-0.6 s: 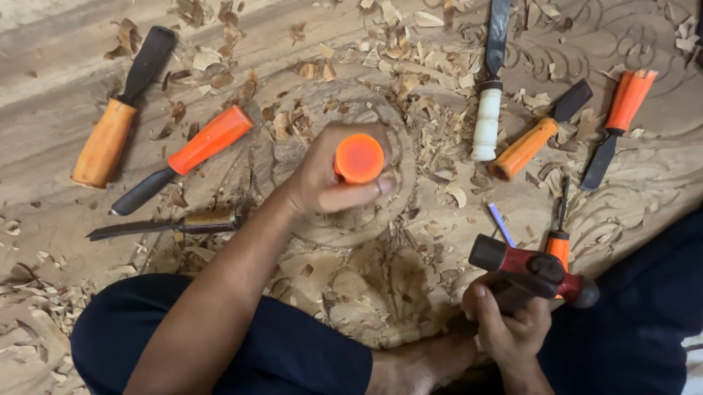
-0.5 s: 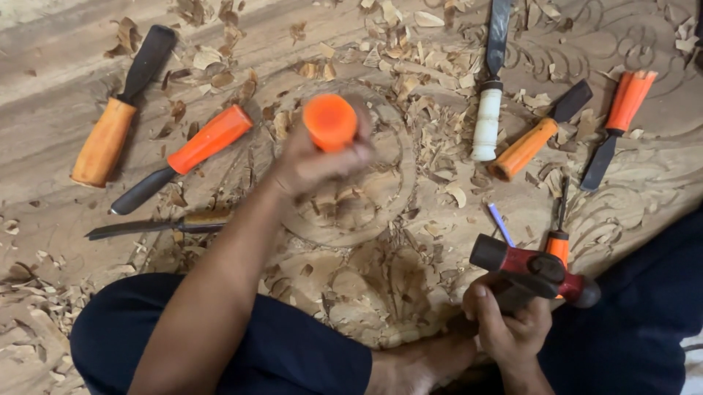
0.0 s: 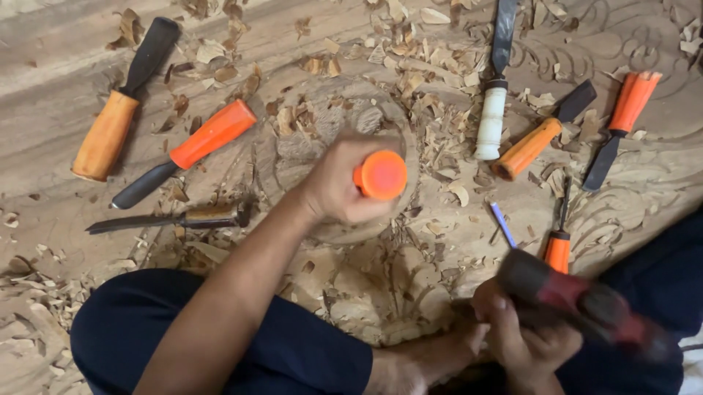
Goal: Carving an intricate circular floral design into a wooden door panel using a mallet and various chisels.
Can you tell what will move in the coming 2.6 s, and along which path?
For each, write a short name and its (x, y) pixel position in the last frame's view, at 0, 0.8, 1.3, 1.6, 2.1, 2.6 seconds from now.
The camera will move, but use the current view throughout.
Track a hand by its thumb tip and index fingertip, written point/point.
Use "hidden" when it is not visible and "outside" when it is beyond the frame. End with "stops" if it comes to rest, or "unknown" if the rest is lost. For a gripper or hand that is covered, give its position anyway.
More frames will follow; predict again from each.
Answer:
chisel with orange plastic handle: (381, 176) (401, 229) (354, 162) (346, 157) (396, 179) (407, 229)
red ball-peen hammer: (580, 307) (446, 284) (536, 291) (519, 291) (546, 304) (454, 286)
left hand: (396, 192)/(391, 185) (407, 237)/(404, 219) (382, 171)/(371, 169) (374, 164)/(366, 162) (411, 174)/(400, 166) (417, 235)/(414, 206)
right hand: (499, 294)/(507, 281) (436, 283)/(447, 278) (484, 282)/(492, 274) (472, 286)/(478, 277) (483, 292)/(501, 278) (445, 309)/(461, 299)

